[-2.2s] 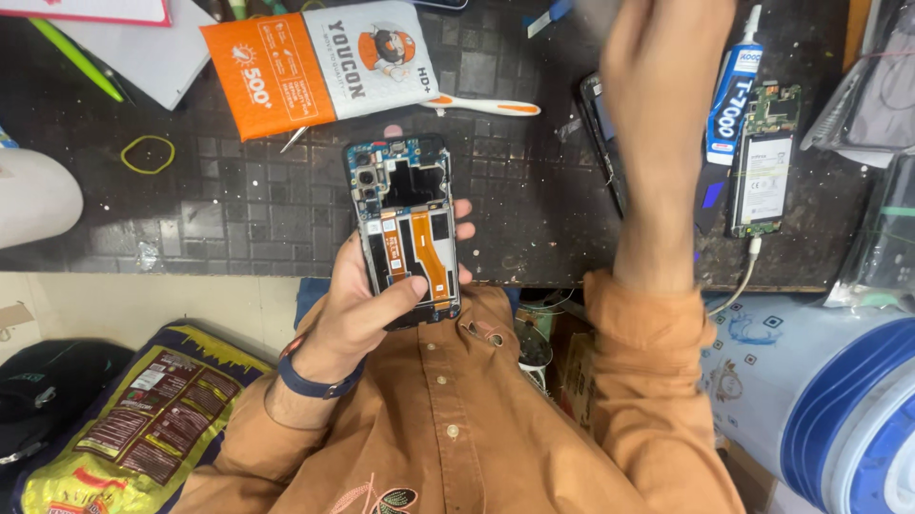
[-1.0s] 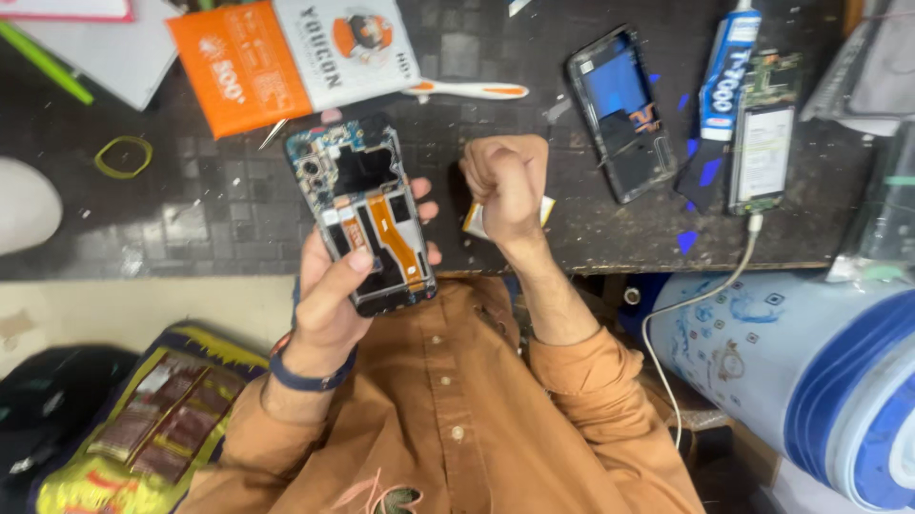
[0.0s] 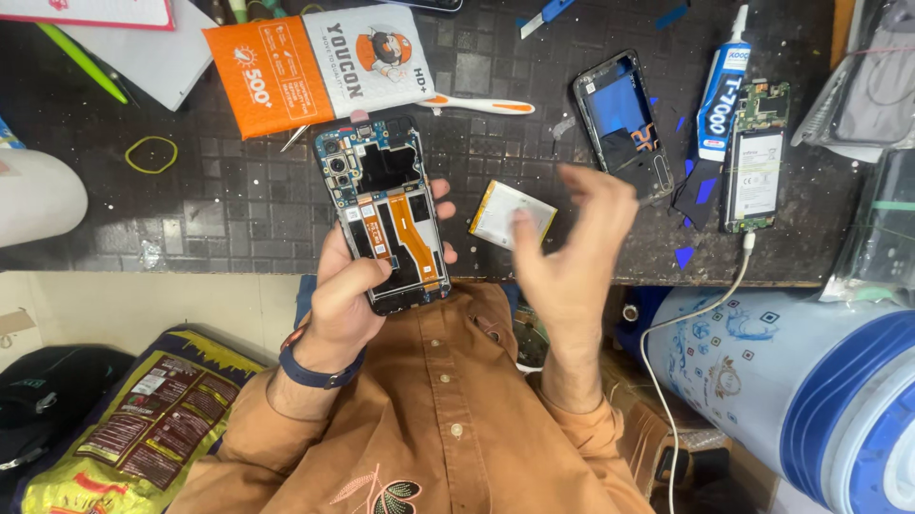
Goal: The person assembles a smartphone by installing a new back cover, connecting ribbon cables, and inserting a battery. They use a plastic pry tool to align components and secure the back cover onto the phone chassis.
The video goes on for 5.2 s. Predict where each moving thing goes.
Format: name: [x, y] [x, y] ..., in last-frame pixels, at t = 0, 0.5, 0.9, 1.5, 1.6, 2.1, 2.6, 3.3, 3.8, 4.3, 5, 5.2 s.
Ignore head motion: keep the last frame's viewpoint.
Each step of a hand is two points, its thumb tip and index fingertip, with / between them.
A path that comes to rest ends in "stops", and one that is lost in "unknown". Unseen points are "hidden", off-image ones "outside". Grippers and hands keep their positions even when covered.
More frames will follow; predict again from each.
opened smartphone with exposed circuit board: [383, 216] [404, 219] [429, 223] [447, 222] [445, 220] [452, 223] [450, 219] [458, 220] [460, 224] [480, 248] [486, 257] [484, 261]
silver phone battery with yellow edge: [513, 218] [516, 243] [586, 256] [461, 263] [460, 262] [459, 260] [455, 257] [454, 254] [458, 260] [471, 279] [478, 285] [476, 289]
left hand: [385, 266]/[415, 179] [401, 279]/[432, 182] [412, 259]/[456, 185] [412, 215]/[473, 190] [413, 215]/[472, 189] [425, 234]/[468, 201] [423, 234]/[472, 191] [435, 224]/[474, 194] [440, 237]/[469, 201] [465, 266]/[485, 232] [476, 286]/[486, 242] [475, 287]/[486, 244]
right hand: [529, 220]/[563, 190] [503, 245]/[524, 233] [595, 265]/[621, 202] [473, 262]/[496, 222] [470, 261]/[491, 220] [471, 260]/[498, 208] [464, 259]/[495, 216] [468, 257]/[489, 254] [458, 278]/[502, 243] [507, 230]/[521, 209] [516, 236]/[527, 218] [520, 238]/[524, 217]

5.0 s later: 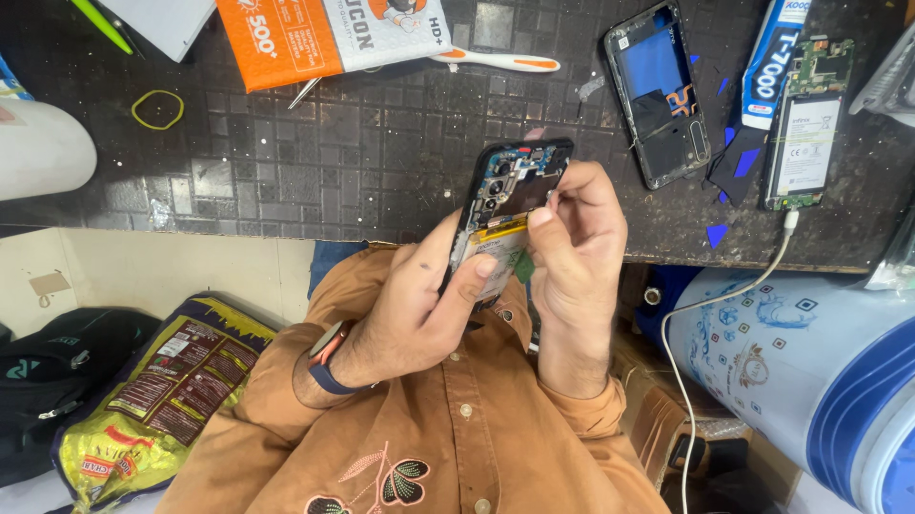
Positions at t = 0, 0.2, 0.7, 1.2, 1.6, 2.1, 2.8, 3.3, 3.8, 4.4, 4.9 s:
opened smartphone with exposed circuit board: [502, 228] [499, 232] [501, 236] [477, 230] [487, 338] [477, 377] [481, 300] [481, 275] [491, 309] [484, 284] [487, 284]
silver phone battery with yellow edge: [492, 258] [489, 262] [493, 267] [493, 261] [518, 351] [518, 378] [506, 326] [504, 294] [505, 324] [503, 302] [505, 301]
left hand: [489, 259]/[502, 212] [488, 260]/[501, 214] [488, 268]/[497, 218] [435, 281]/[454, 180] [470, 299]/[489, 251] [486, 341]/[478, 330] [462, 280]/[532, 230] [502, 302]/[520, 233] [510, 326]/[505, 228] [512, 325]/[511, 221] [517, 332]/[496, 207]
right hand: [535, 206]/[549, 186] [540, 208]/[546, 185] [542, 208]/[543, 184] [518, 252]/[498, 242] [537, 327]/[481, 311] [534, 354]/[484, 322] [542, 319]/[522, 306] [521, 284]/[567, 270] [513, 303]/[531, 275] [507, 298]/[521, 254] [508, 297]/[524, 248]

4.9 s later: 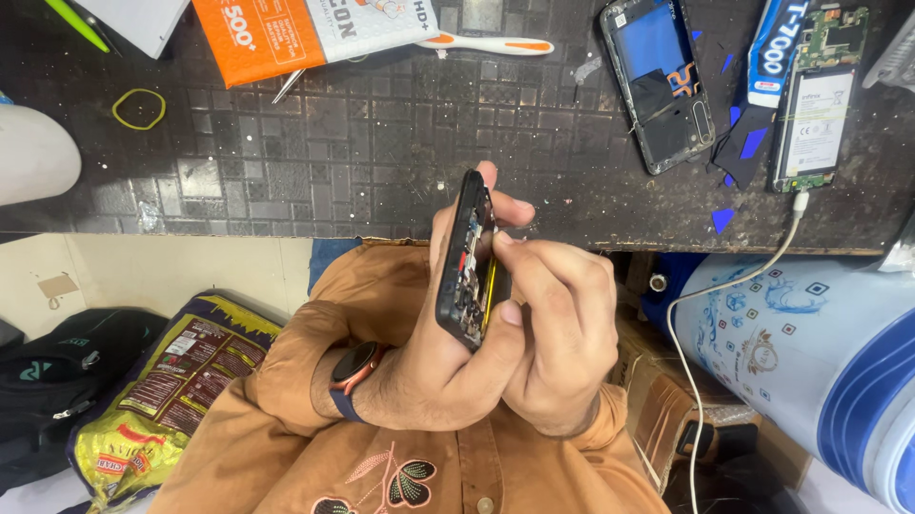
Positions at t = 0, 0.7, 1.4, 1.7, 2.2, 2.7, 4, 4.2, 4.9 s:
opened smartphone with exposed circuit board: [476, 274] [470, 270] [470, 278] [468, 274] [476, 275] [484, 288] [489, 109] [485, 95] [481, 106]
silver phone battery with yellow edge: [495, 291] [488, 301] [463, 308] [464, 301] [468, 302] [479, 309] [496, 154] [490, 140] [487, 143]
left hand: [509, 324]/[482, 194] [492, 275]/[517, 209] [501, 282]/[516, 232] [493, 281]/[505, 214] [505, 289]/[514, 227] [512, 303]/[520, 263] [508, 94]/[546, 60] [514, 75]/[539, 52] [513, 88]/[525, 76]
right hand: [498, 287]/[512, 237] [539, 284]/[565, 252] [527, 283]/[535, 271] [522, 280]/[527, 259] [517, 272]/[533, 262] [536, 270]/[569, 258] [535, 150]/[569, 114] [512, 158]/[533, 127] [503, 159]/[520, 126]

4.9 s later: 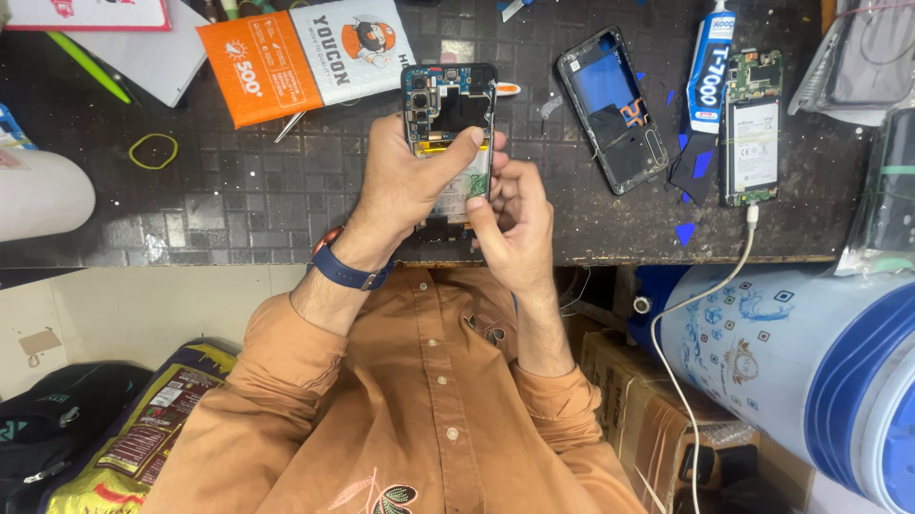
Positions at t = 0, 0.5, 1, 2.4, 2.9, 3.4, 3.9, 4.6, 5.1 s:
opened smartphone with exposed circuit board: [450, 151] [445, 161] [436, 153] [462, 195] [461, 201] [458, 200] [456, 166] [440, 176] [460, 190]
silver phone battery with yellow edge: [457, 183] [451, 192] [446, 186] [488, 228] [488, 236] [482, 237] [469, 204] [451, 213] [461, 224]
left hand: [475, 134]/[486, 125] [470, 139]/[484, 128] [465, 138]/[471, 117] [458, 267]/[472, 136] [469, 270]/[477, 136] [471, 279]/[479, 141] [444, 176]/[479, 105] [430, 168]/[454, 96] [463, 195]/[499, 143]
right hand: [473, 196]/[486, 167] [472, 201]/[485, 176] [471, 203]/[480, 174] [479, 273]/[492, 173] [477, 268]/[486, 172] [469, 260]/[485, 167] [450, 253]/[507, 163] [492, 206]/[504, 200] [490, 179]/[514, 162]

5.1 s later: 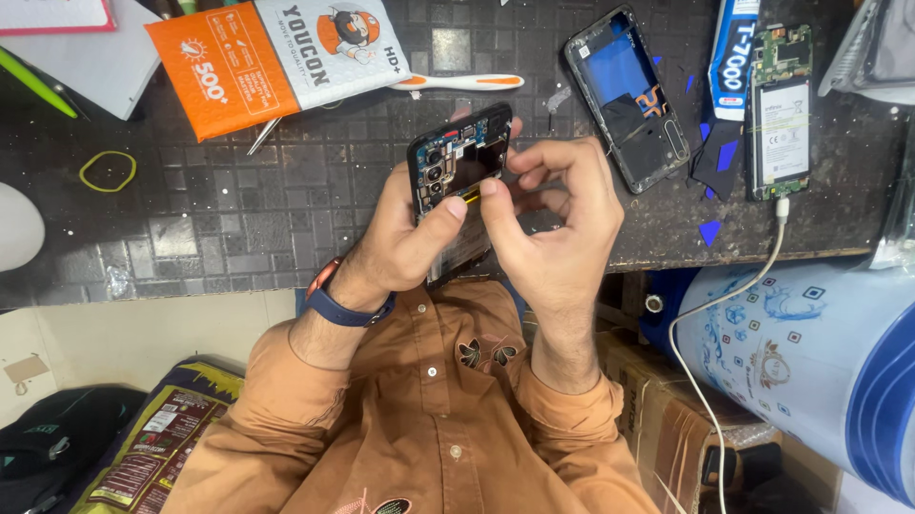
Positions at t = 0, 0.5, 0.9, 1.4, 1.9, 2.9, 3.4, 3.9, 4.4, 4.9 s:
opened smartphone with exposed circuit board: [459, 193] [459, 194] [456, 198] [447, 182] [451, 186] [440, 172] [435, 168] [432, 167] [437, 171] [445, 177]
silver phone battery with yellow edge: [462, 230] [463, 232] [462, 233] [454, 216] [456, 217] [444, 200] [442, 198] [439, 197] [442, 203] [449, 211]
left hand: [462, 199]/[500, 139] [468, 204]/[505, 158] [467, 204]/[505, 148] [459, 165]/[485, 137] [470, 169]/[491, 140] [402, 117]/[468, 99] [407, 136]/[469, 105] [393, 132]/[465, 102] [407, 153]/[471, 107] [438, 174]/[480, 130]
right hand: [491, 178]/[517, 160] [494, 178]/[509, 172] [498, 182]/[510, 179] [497, 190]/[512, 176] [505, 172]/[518, 165] [489, 230]/[499, 188] [486, 228]/[501, 201] [489, 234]/[494, 201] [488, 236]/[499, 210] [512, 199]/[520, 174]

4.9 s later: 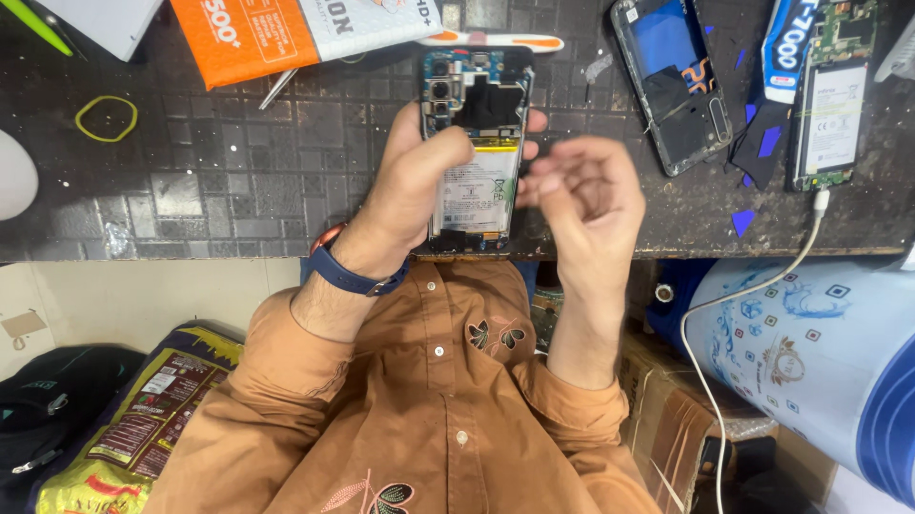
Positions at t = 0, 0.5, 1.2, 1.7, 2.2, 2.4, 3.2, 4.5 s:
opened smartphone with exposed circuit board: [473, 148] [485, 158] [483, 157] [485, 157] [483, 161] [483, 158] [482, 149] [494, 146]
silver phone battery with yellow edge: [475, 186] [480, 195] [480, 195] [480, 194] [478, 196] [477, 195] [479, 188] [492, 170]
left hand: [467, 144]/[515, 99] [480, 150]/[513, 94] [479, 149]/[517, 83] [477, 153]/[506, 67] [478, 155]/[509, 81] [502, 150]/[516, 114] [512, 134]/[516, 90] [504, 149]/[502, 64]
right hand: [541, 177]/[552, 150] [533, 162]/[552, 131] [528, 171]/[551, 133] [524, 176]/[553, 133] [523, 177]/[551, 142] [522, 176]/[550, 141] [523, 172]/[549, 132] [530, 183]/[536, 137]

